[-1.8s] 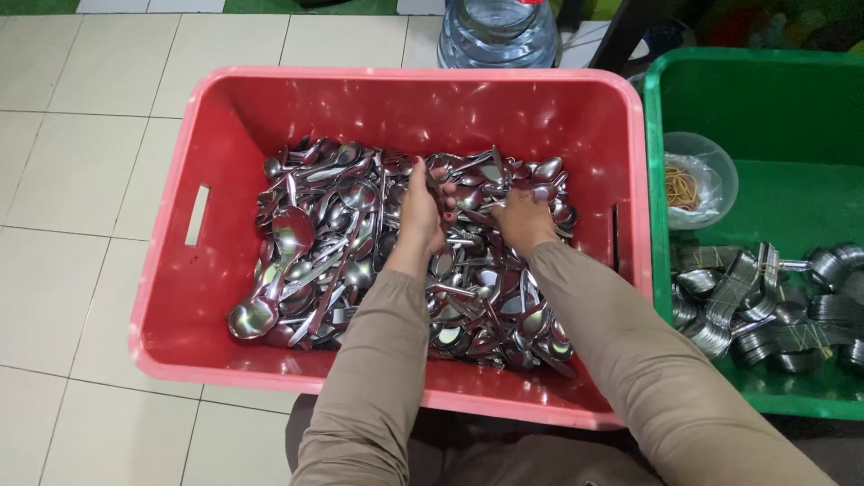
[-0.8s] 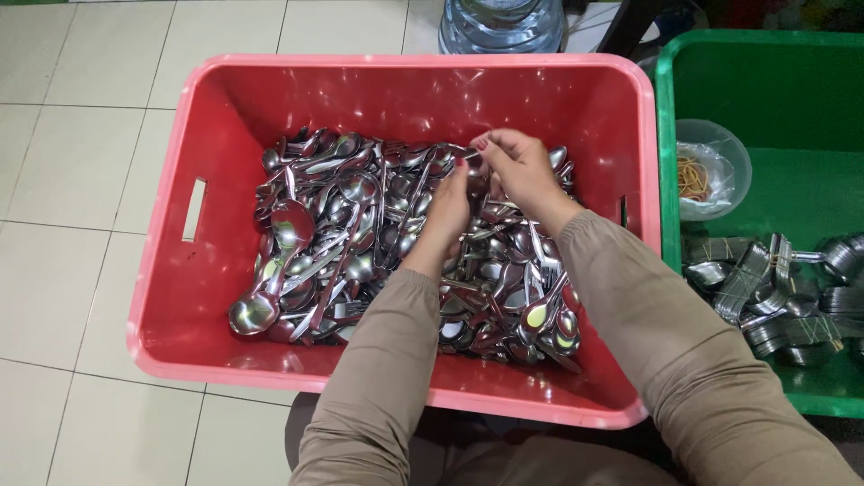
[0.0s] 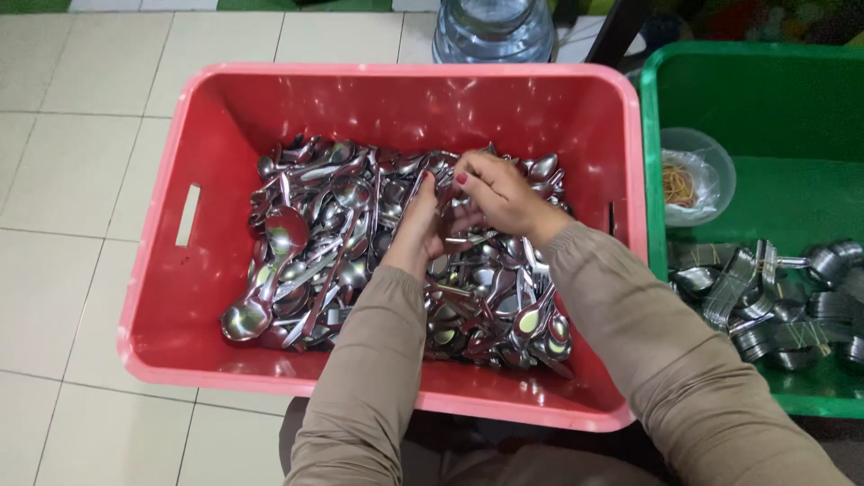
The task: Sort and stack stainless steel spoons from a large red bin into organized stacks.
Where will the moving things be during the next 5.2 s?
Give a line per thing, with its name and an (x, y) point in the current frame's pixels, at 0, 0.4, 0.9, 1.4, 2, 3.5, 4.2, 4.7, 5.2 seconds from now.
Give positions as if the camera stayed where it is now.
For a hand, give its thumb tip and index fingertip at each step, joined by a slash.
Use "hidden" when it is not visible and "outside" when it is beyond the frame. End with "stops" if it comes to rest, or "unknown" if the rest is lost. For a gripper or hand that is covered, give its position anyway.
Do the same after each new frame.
stack of steel spoons: (441, 205) (441, 212) (468, 204) (437, 173) (440, 163) (445, 162) (447, 164) (451, 158) (455, 158)
left hand: (428, 175)/(461, 188) (455, 184)/(473, 204) (467, 177)/(486, 182) (427, 156)/(454, 162) (441, 159)/(457, 167) (453, 166)/(463, 168) (452, 166)/(462, 168) (454, 163)/(465, 163) (459, 164)/(469, 158)
right hand: (460, 180)/(460, 183) (439, 223)/(444, 188) (469, 151)/(477, 175) (448, 244)/(446, 235) (480, 250)/(479, 249) (497, 224)/(497, 203) (504, 236)/(498, 227) (498, 275)/(495, 273) (502, 230)/(495, 217)

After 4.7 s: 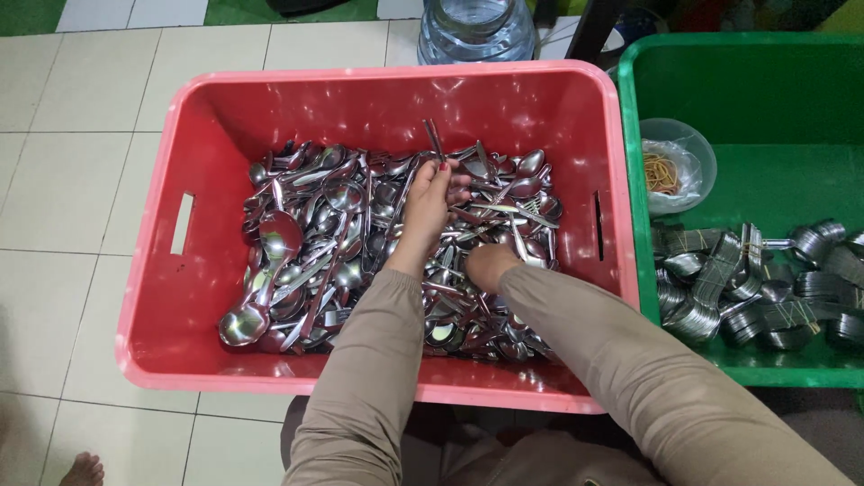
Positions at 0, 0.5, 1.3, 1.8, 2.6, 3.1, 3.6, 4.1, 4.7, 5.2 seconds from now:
stack of steel spoons: (441, 162) (445, 161) (458, 173) (440, 164) (448, 182) (420, 167) (434, 162) (426, 165) (484, 174) (456, 172)
left hand: (445, 166)/(455, 166) (449, 167)/(459, 161) (458, 181)/(467, 178) (446, 172)/(453, 176) (451, 182)/(461, 187) (429, 163)/(432, 172) (443, 164)/(447, 174) (436, 165)/(440, 172) (493, 188)/(500, 189) (469, 180)/(470, 184)
right hand: (491, 277)/(488, 275) (493, 231)/(486, 220) (467, 176)/(462, 188) (491, 273)/(490, 271) (473, 201)/(460, 198) (458, 212)/(456, 206) (463, 251)/(454, 248) (495, 162)/(489, 158) (492, 147)/(492, 148) (504, 199)/(508, 191)

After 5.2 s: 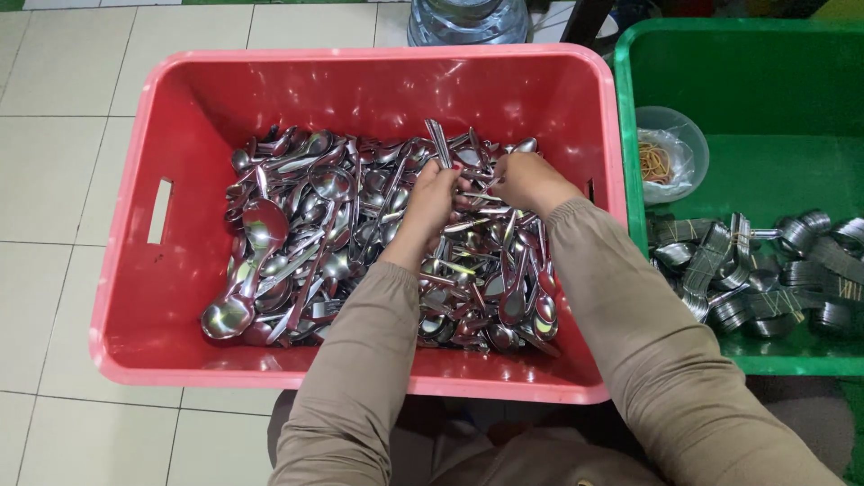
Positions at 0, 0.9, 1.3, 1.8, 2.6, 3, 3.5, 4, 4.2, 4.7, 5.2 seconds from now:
stack of steel spoons: (444, 159) (430, 155) (410, 157) (409, 166) (407, 162) (400, 160) (455, 169) (436, 159) (425, 161) stops
steel spoon: hidden hidden hidden hidden hidden (445, 235) (476, 201) hidden hidden hidden hidden
left hand: (457, 168)/(458, 172) (445, 160)/(448, 165) (427, 153)/(427, 157) (430, 159)/(419, 169) (430, 161)/(423, 157) (425, 161)/(412, 151) (471, 187)/(473, 178) (455, 167)/(454, 175) (445, 161)/(440, 166) (451, 171)/(445, 166) (452, 175)/(442, 168)
right hand: (493, 188)/(497, 179) (480, 260)/(481, 260) (478, 181)/(480, 175) (448, 204)/(453, 191) (473, 273)/(468, 271) (452, 222)/(439, 212) (483, 143)/(491, 147) (497, 158)/(503, 154) (506, 192)/(511, 188) (505, 227)/(504, 226) (519, 253)/(515, 246)

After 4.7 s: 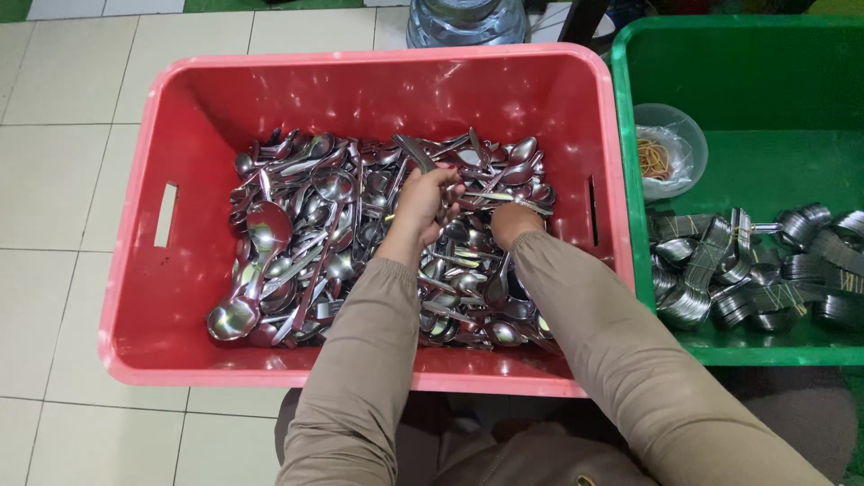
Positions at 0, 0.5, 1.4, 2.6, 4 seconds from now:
stack of steel spoons: (425, 165) (423, 165) (467, 173) (416, 165) (394, 160)
left hand: (451, 171)/(445, 166) (451, 175)/(441, 168) (477, 189)/(473, 185) (441, 166)/(431, 159) (425, 155)/(408, 146)
right hand: (506, 226)/(505, 225) (521, 252)/(517, 245) (487, 141)/(482, 150) (508, 200)/(506, 195) (449, 164)/(443, 150)

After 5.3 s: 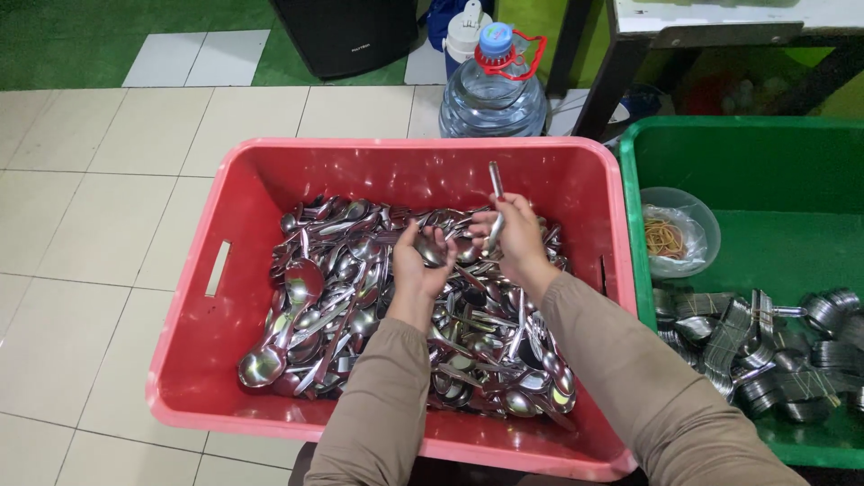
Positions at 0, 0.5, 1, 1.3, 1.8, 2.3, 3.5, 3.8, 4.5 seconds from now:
stack of steel spoons: (427, 246) (436, 234) (423, 226) (367, 207) (378, 206) (385, 207) (425, 213) (434, 216) (443, 216)
steel spoon: (495, 212) (462, 224) hidden hidden hidden hidden hidden hidden hidden
left hand: (412, 221)/(419, 230) (458, 235)/(454, 233) (444, 228)/(444, 230) (376, 204)/(390, 204) (387, 204)/(401, 209) (394, 203)/(407, 209) (446, 220)/(443, 224) (466, 230)/(454, 226) (473, 229)/(461, 224)
right hand: (501, 201)/(495, 198) (472, 216)/(463, 209) (467, 210)/(462, 193) (515, 185)/(512, 173) (493, 235)/(477, 210) (498, 251)/(504, 249) (482, 251)/(481, 245) (516, 282)/(514, 269) (525, 307)/(518, 301)

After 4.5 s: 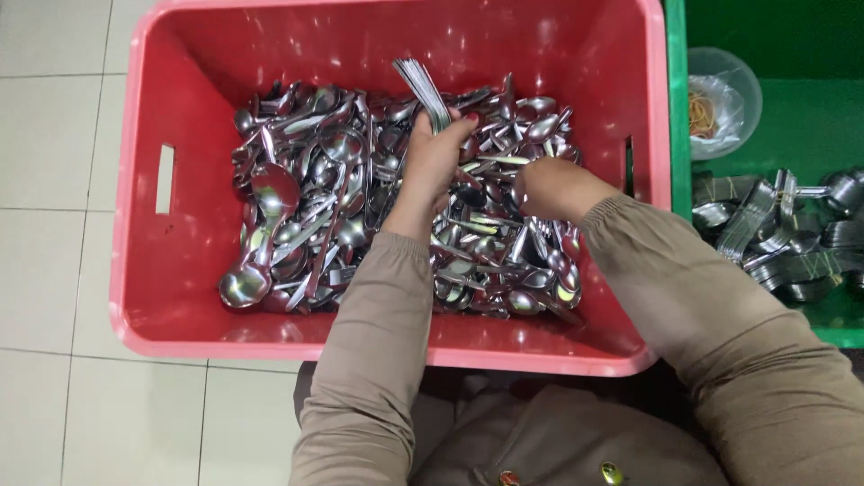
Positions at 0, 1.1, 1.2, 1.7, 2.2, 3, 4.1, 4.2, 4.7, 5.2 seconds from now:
stack of steel spoons: (433, 105) (436, 106) (451, 111) (475, 109) (422, 100) (418, 101) (418, 96) (410, 95) (415, 99) (405, 110)
steel spoon: hidden (503, 158) (502, 159) (487, 112) hidden hidden hidden hidden hidden hidden
left hand: (472, 119)/(456, 115) (469, 128)/(456, 119) (483, 140)/(472, 133) (497, 143)/(491, 127) (460, 120)/(444, 104) (457, 124)/(440, 103) (440, 101)/(443, 114) (430, 98)/(436, 108) (451, 114)/(439, 107) (445, 119)/(427, 107)
right hand: (532, 210)/(523, 204) (511, 109)/(516, 107) (513, 106)/(517, 104) (511, 89)/(507, 103) (438, 265)/(428, 257) (474, 231)/(474, 230) (467, 132)/(461, 144) (457, 170)/(451, 173) (468, 226)/(467, 225) (491, 107)/(486, 106)

